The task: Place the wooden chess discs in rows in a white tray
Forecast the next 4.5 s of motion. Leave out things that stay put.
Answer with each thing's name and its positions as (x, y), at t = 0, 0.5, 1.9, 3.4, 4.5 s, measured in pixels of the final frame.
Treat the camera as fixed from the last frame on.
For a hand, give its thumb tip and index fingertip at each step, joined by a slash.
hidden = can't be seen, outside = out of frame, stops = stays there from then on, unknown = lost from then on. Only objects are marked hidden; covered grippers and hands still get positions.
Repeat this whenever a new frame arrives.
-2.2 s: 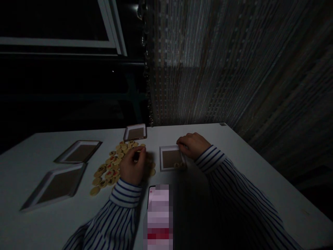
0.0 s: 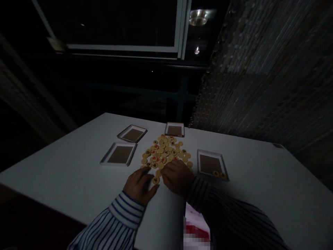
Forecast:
round wooden chess disc with black character: (156, 181) (156, 180) (162, 173) (197, 152) (203, 158)
left hand: (156, 184)/(153, 176) (156, 184)/(154, 177) (161, 178)/(161, 168) (199, 155)/(197, 149) (205, 162)/(203, 157)
right hand: (164, 175)/(163, 174) (163, 176)/(162, 176) (178, 163)/(175, 161) (208, 154)/(204, 153) (206, 158)/(203, 156)

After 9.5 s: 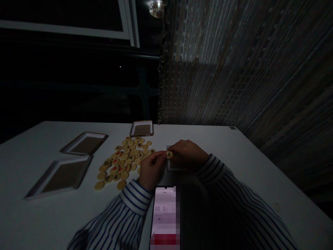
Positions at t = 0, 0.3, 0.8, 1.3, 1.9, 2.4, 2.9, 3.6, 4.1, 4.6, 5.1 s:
round wooden chess disc with black character: (169, 154) (170, 154) (174, 152) (178, 156) (178, 162) (177, 164) (177, 165) hidden hidden hidden (178, 167)
left hand: (167, 155)/(167, 153) (167, 156)/(167, 153) (167, 157)/(167, 154) (170, 169)/(171, 160) (170, 171)/(172, 162) stops
right hand: (170, 158)/(168, 152) (171, 157)/(169, 152) (175, 155)/(174, 152) (180, 159)/(180, 156) (179, 164)/(180, 164) (179, 165)/(179, 165) (179, 165)/(177, 164) (179, 167)/(177, 166) (179, 168)/(177, 166) (179, 168)/(178, 166) (184, 162)/(182, 163)

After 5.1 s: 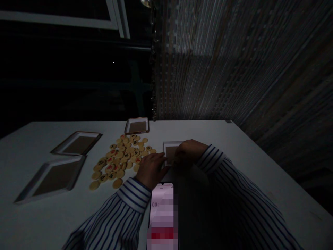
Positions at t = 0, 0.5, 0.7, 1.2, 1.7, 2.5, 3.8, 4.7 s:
left hand: (167, 167)/(168, 159) (168, 167)/(168, 159) (167, 168)/(168, 158) (168, 168)/(168, 158) (167, 168)/(167, 159) (167, 168)/(168, 159) (168, 167)/(168, 157) (161, 156)/(163, 156)
right hand: (180, 157)/(179, 158) (184, 155)/(181, 157) (184, 154)/(182, 156) (185, 156)/(182, 157) (180, 163)/(181, 161) (182, 163)/(181, 161) (187, 155)/(186, 156) (179, 146)/(180, 146)

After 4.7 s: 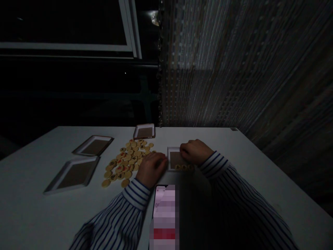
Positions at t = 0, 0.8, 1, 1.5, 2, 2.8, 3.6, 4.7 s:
round wooden chess disc with black character: hidden hidden hidden hidden hidden (136, 155) (137, 149) (153, 158)
left hand: (165, 160)/(166, 160) (133, 152)/(134, 150) (136, 155)/(138, 151) (129, 153)/(133, 150) (129, 154)/(133, 150) (130, 155)/(135, 150) (133, 151)/(136, 147) (151, 157)/(152, 154)
right hand: (182, 151)/(183, 152) (169, 146)/(169, 144) (159, 143)/(159, 140) (141, 152)/(142, 149) (140, 157)/(142, 154) (141, 157)/(142, 155) (138, 153)/(139, 148) (154, 162)/(152, 155)

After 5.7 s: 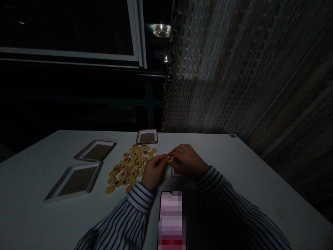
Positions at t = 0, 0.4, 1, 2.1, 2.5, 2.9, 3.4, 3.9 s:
round wooden chess disc with black character: (170, 159) (172, 160) (176, 164) (175, 171) (175, 172) hidden hidden hidden
left hand: (168, 159)/(170, 156) (169, 161)/(170, 159) (170, 174)/(172, 166) stops
right hand: (172, 162)/(168, 157) (173, 164)/(170, 158) (178, 167)/(177, 164) (177, 172)/(174, 170) (177, 170)/(176, 169) (177, 173)/(176, 171) stops

